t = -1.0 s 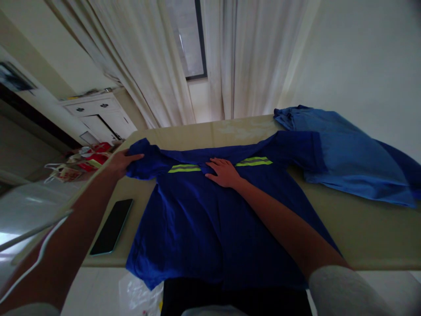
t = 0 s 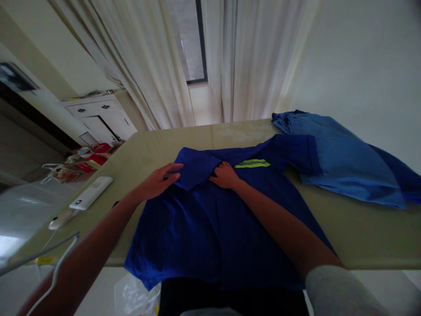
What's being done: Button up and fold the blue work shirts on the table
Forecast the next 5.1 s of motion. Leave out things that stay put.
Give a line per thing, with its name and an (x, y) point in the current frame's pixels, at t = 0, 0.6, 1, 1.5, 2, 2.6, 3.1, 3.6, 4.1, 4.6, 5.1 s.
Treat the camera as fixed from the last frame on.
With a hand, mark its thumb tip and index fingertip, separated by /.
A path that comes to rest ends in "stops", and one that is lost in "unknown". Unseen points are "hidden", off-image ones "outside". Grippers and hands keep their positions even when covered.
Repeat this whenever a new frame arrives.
left hand: (177, 174)/(182, 166) (157, 179)/(164, 172) (157, 178)/(161, 176) (184, 152)/(185, 150) (185, 150)/(183, 148) (194, 156)/(185, 152) (167, 181)/(175, 167) (162, 176)/(168, 173) (199, 160)/(193, 154) (199, 159)/(194, 154) (260, 160)/(257, 149)
right hand: (207, 177)/(210, 168) (205, 175)/(207, 163) (211, 169)/(206, 164) (215, 167)/(207, 160) (216, 167)/(210, 156) (217, 167)/(215, 154) (217, 166)/(215, 155) (215, 168)/(213, 158) (222, 159)/(223, 149) (298, 152)/(318, 149) (305, 155)/(311, 148)

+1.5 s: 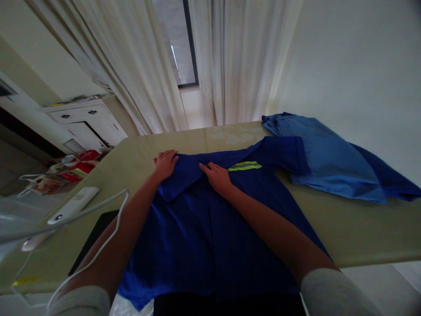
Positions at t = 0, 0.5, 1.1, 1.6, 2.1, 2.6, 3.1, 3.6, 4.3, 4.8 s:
left hand: (175, 157)/(177, 154) (176, 155)/(175, 152) (186, 161)/(177, 156) (158, 187)/(167, 173) (153, 183)/(159, 180) (191, 165)/(185, 159) (192, 164)/(186, 158) (251, 162)/(248, 151) (240, 145)/(242, 147) (232, 157)/(234, 149)
right hand: (208, 171)/(200, 164) (208, 171)/(202, 160) (210, 171)/(208, 158) (210, 170)/(207, 158) (207, 172)/(205, 162) (214, 163)/(215, 152) (287, 153)/(305, 149) (294, 155)/(299, 149) (250, 170)/(242, 164) (273, 166)/(265, 154)

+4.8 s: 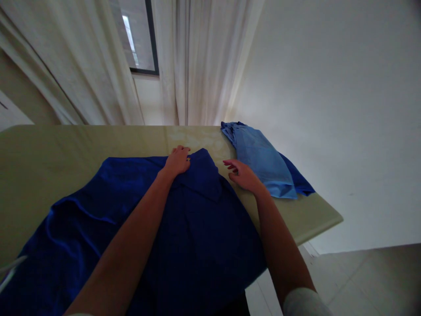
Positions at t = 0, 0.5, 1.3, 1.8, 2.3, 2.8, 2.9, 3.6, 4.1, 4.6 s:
dark blue work shirt with reflective stripes: (164, 226) (168, 229) (164, 229) (163, 228) (164, 228) (167, 232) (167, 233) (158, 248) (160, 240) (163, 265)
left hand: (191, 161)/(193, 153) (205, 165)/(206, 155) (196, 162)/(192, 156) (188, 170)/(188, 161) (189, 157)/(190, 156) (208, 170)/(209, 161) (203, 167)/(207, 160) (124, 294)/(138, 261) unknown
right hand: (228, 172)/(222, 161) (220, 174)/(211, 161) (231, 165)/(224, 156) (206, 188)/(198, 180) (216, 173)/(214, 169) (204, 179)/(206, 163) (198, 184)/(205, 166) (215, 195)/(212, 178) (249, 289)/(251, 267) (267, 290)/(257, 276)

